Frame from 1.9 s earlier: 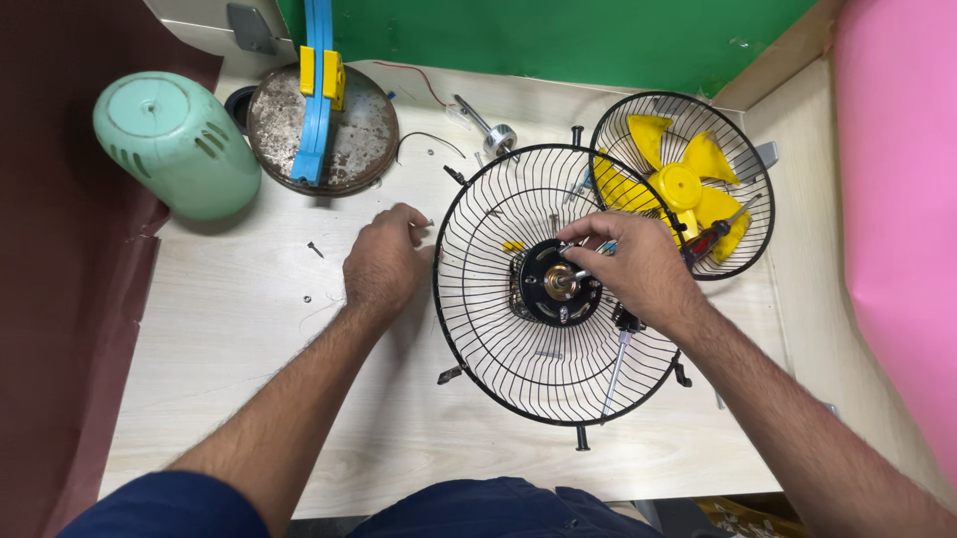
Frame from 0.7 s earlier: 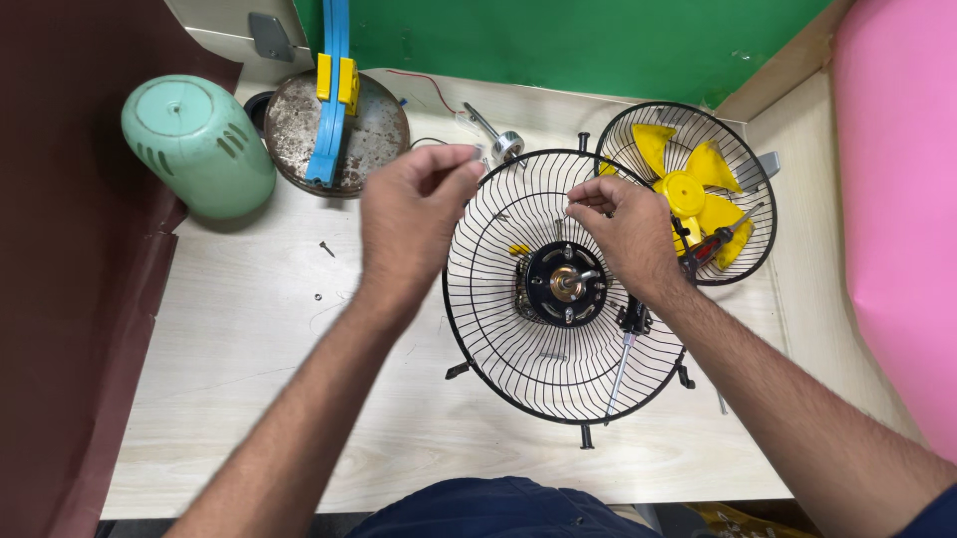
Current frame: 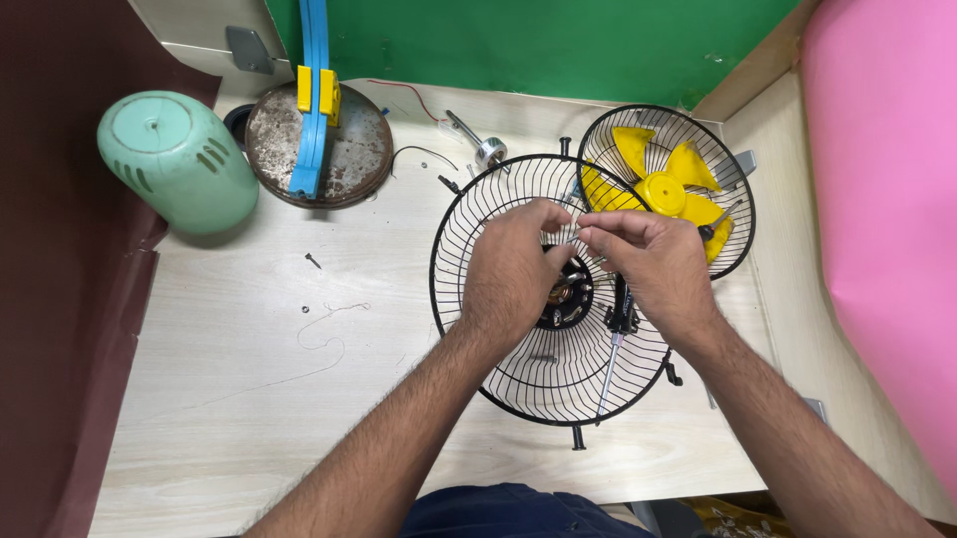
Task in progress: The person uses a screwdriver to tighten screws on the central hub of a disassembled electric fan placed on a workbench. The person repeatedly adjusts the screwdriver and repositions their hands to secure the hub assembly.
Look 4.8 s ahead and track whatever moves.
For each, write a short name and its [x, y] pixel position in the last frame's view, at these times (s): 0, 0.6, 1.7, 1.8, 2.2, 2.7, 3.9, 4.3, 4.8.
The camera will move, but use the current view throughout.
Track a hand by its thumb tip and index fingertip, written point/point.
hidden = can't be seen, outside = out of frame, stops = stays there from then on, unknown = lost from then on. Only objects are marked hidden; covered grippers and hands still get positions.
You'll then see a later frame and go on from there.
small silver screw: [576, 226] [556, 254] stops
left hand: [572, 254]/[558, 225] [557, 336]/[535, 243] [555, 337]/[527, 245] stops
right hand: [591, 238]/[585, 225] [572, 263]/[570, 253] [562, 261]/[567, 253] [559, 261]/[567, 247] [563, 255]/[567, 246] [559, 261]/[563, 241] [559, 264]/[562, 247] [561, 263]/[569, 253] [557, 263]/[563, 248]

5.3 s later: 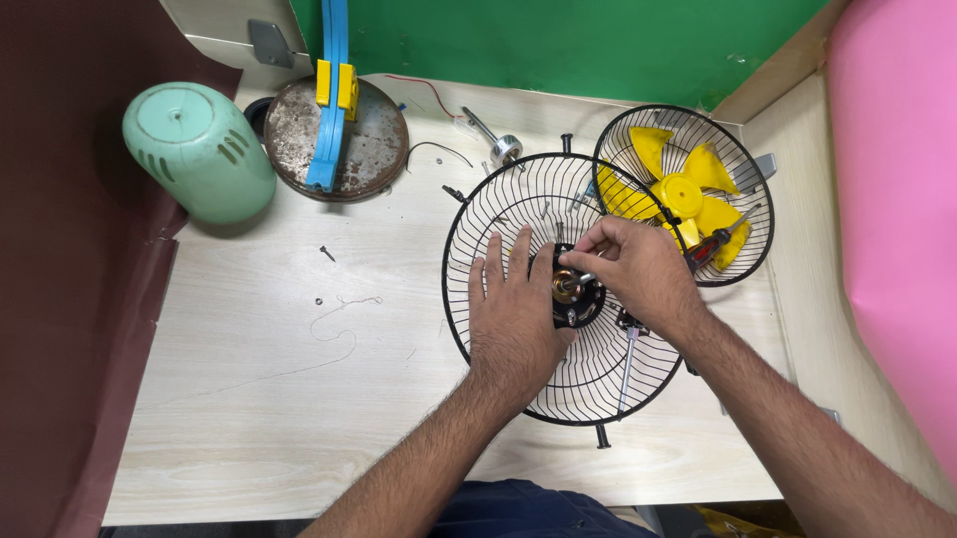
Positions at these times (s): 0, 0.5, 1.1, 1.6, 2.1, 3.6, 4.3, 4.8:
black-handled screwdriver: [632, 335] [632, 335] [632, 335] [632, 335] [632, 335] [632, 335] [632, 335] [639, 304]
right hand: [574, 264]/[586, 256] [576, 262]/[581, 250] [574, 264]/[579, 245] [569, 260]/[579, 249] [574, 258]/[575, 247] [571, 258]/[584, 255] [605, 270]/[620, 231] [626, 299]/[663, 271]

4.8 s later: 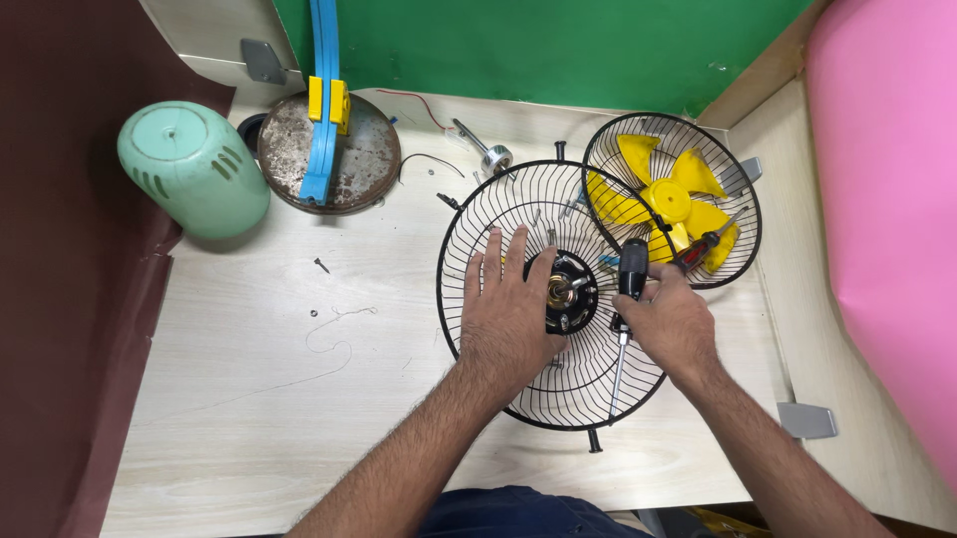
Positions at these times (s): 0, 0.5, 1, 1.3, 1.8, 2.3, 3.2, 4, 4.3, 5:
black-handled screwdriver: [628, 305] [714, 181] [677, 190] [679, 189] [672, 198] [663, 184] [666, 183] [675, 178] [665, 185] [662, 199]
right hand: [616, 301]/[651, 273] [704, 191]/[751, 141] [665, 195]/[715, 162] [666, 193]/[717, 160] [654, 217]/[683, 159] [639, 211]/[649, 170] [612, 214]/[609, 186] [620, 214]/[631, 196] [627, 231]/[650, 215] [621, 232]/[616, 201]

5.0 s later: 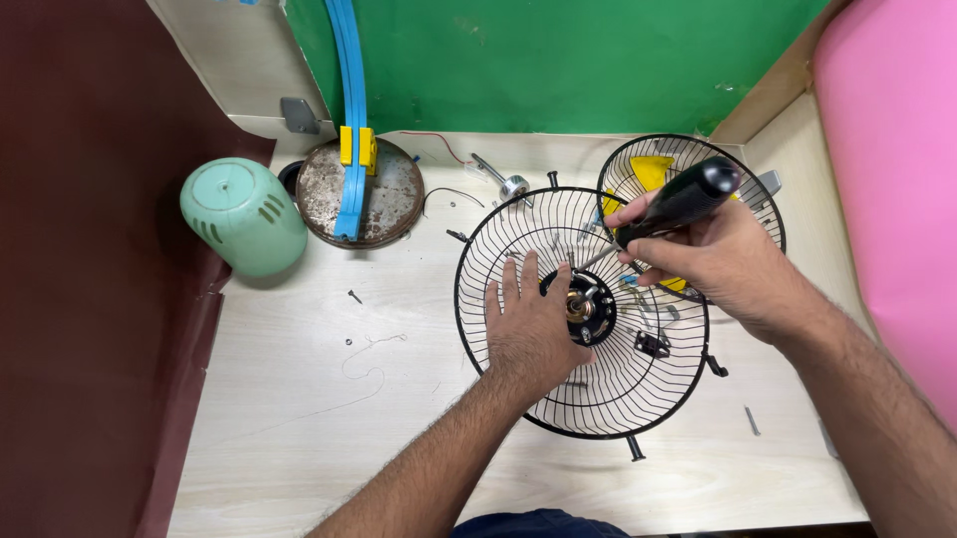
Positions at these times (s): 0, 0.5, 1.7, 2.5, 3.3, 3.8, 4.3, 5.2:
black-handled screwdriver: [661, 214] [663, 194] [671, 186] [661, 201] [647, 201] [652, 195] stops
right hand: [628, 246]/[622, 218] [643, 227]/[635, 202] [639, 212]/[636, 185] [635, 241]/[654, 216] [623, 241]/[616, 212] [632, 239]/[621, 205] [629, 241]/[623, 208] [608, 234]/[648, 222]

